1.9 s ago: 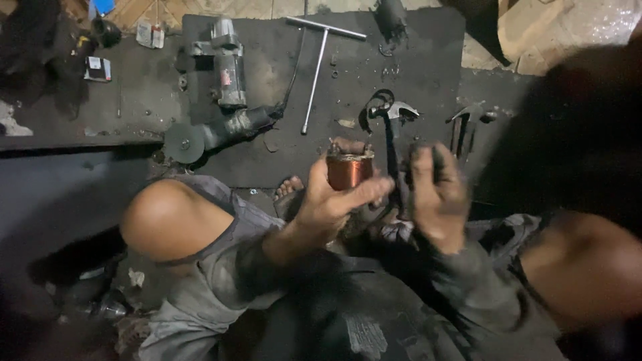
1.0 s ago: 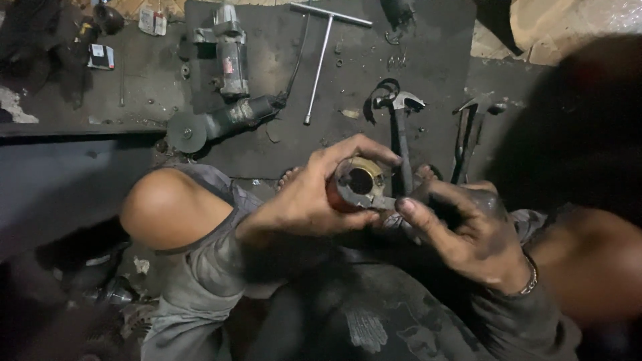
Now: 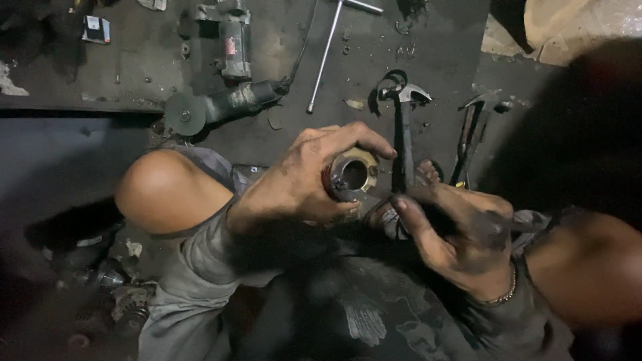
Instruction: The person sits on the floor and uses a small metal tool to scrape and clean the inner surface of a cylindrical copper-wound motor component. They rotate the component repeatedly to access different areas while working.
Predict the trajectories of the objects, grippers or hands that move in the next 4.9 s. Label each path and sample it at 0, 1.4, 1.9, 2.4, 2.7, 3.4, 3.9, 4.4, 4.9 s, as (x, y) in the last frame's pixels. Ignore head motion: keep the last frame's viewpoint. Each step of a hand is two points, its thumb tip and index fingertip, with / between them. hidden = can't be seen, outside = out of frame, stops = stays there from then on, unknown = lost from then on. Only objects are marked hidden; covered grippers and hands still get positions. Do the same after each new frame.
copper-wound cylindrical coil: (350, 175) (361, 147) (358, 154) (361, 167) (361, 159) (356, 162) (340, 169) (323, 162) (358, 162)
flat metal scraper blade: (382, 199) (357, 175) (384, 181) (381, 185) (381, 180) (383, 180) (381, 195) (433, 178) (392, 179)
left hand: (360, 203)/(389, 151) (384, 162)/(383, 123) (384, 160)/(387, 131) (387, 176)/(394, 147) (379, 172)/(390, 138) (384, 171)/(383, 141) (376, 188)/(376, 157) (344, 213)/(360, 166) (377, 211)/(394, 169)
right hand: (402, 204)/(410, 182) (368, 178)/(368, 208) (405, 181)/(399, 190) (400, 191)/(397, 201) (395, 187)/(398, 189) (399, 177)/(399, 193) (398, 196)/(392, 205) (453, 194)/(446, 168) (408, 184)/(415, 166)

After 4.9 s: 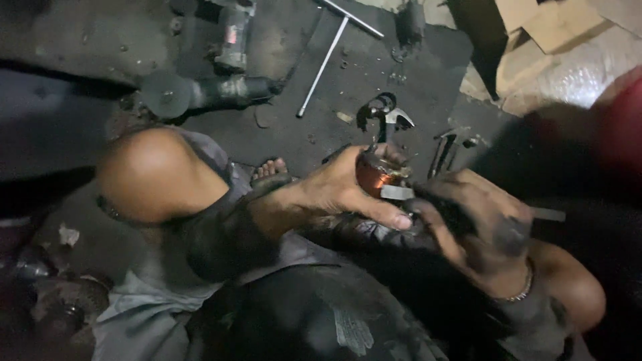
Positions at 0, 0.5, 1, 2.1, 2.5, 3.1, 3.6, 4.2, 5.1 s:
copper-wound cylindrical coil: (381, 173) (381, 177) (377, 176) (374, 164) (379, 171) (378, 182) (391, 219) (364, 168) (369, 191)
flat metal scraper blade: (403, 194) (397, 189) (398, 189) (389, 166) (457, 148) (396, 196) (448, 144) (411, 182) (375, 213)
left hand: (400, 223)/(410, 185) (400, 214)/(410, 168) (402, 211)/(410, 171) (411, 183)/(397, 152) (410, 204)/(397, 162) (404, 219)/(415, 171) (414, 246)/(411, 189) (389, 208)/(394, 169) (382, 232)/(385, 207)
right hand: (418, 200)/(428, 185) (411, 199)/(417, 183) (418, 200)/(411, 176) (421, 177)/(409, 158) (470, 162)/(465, 142) (412, 205)/(409, 171) (452, 166)/(451, 168) (425, 195)/(428, 172) (399, 215)/(410, 233)

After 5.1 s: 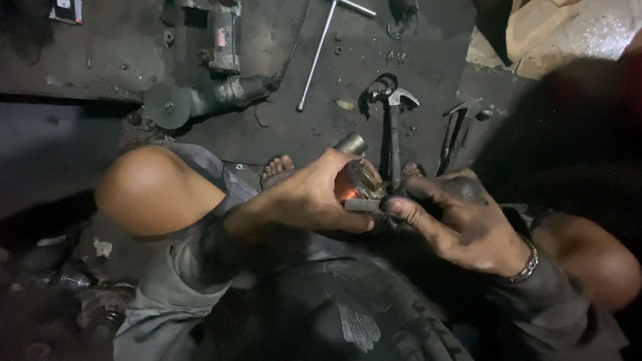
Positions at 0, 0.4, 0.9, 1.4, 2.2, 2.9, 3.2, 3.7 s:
copper-wound cylindrical coil: (358, 183) (358, 181) (363, 177) (367, 183) (360, 169) (357, 172) (356, 168) (352, 166)
flat metal scraper blade: (367, 206) (369, 197) (375, 180) (373, 181) (372, 192) (371, 195) (372, 183) (372, 174)
left hand: (373, 224)/(379, 197) (375, 222)/(383, 196) (371, 220)/(372, 206) (376, 225)/(387, 201) (391, 213)/(393, 168) (394, 216)/(392, 158) (403, 203)/(388, 138) (397, 206)/(367, 134)
right hand: (390, 206)/(406, 222) (399, 197)/(405, 199) (404, 178)/(434, 196) (414, 178)/(414, 185) (399, 195)/(404, 201) (395, 201)/(398, 191) (394, 184)/(407, 205) (408, 182)/(401, 197)

